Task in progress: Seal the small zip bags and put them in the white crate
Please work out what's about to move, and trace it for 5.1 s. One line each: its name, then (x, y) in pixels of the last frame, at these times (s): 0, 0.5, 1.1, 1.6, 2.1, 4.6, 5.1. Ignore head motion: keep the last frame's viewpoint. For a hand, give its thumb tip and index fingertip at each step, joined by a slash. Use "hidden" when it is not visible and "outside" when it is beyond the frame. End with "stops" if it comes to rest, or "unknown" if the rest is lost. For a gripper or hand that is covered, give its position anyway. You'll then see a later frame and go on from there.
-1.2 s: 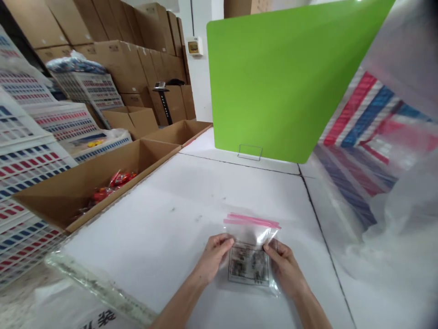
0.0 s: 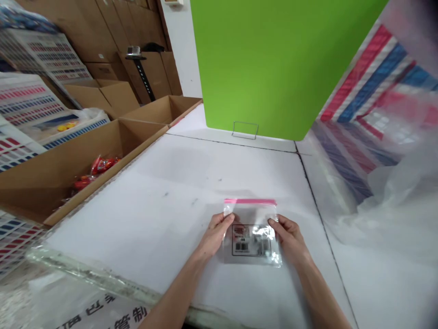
small clear zip bag with pink seal and dark parts: (251, 233) (256, 230) outside outside outside outside hidden
left hand: (233, 215)/(236, 219) (244, 221)/(243, 223) (264, 230)/(260, 225) (267, 238)/(264, 231) (282, 244)/(272, 237) (344, 312)/(338, 301) (318, 300)/(311, 289)

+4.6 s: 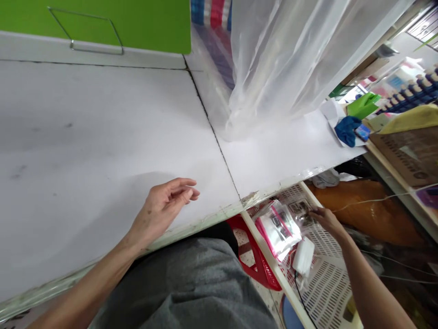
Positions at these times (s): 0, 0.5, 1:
left hand: (193, 191)/(197, 186) (180, 195)/(182, 191) (178, 196)/(181, 192)

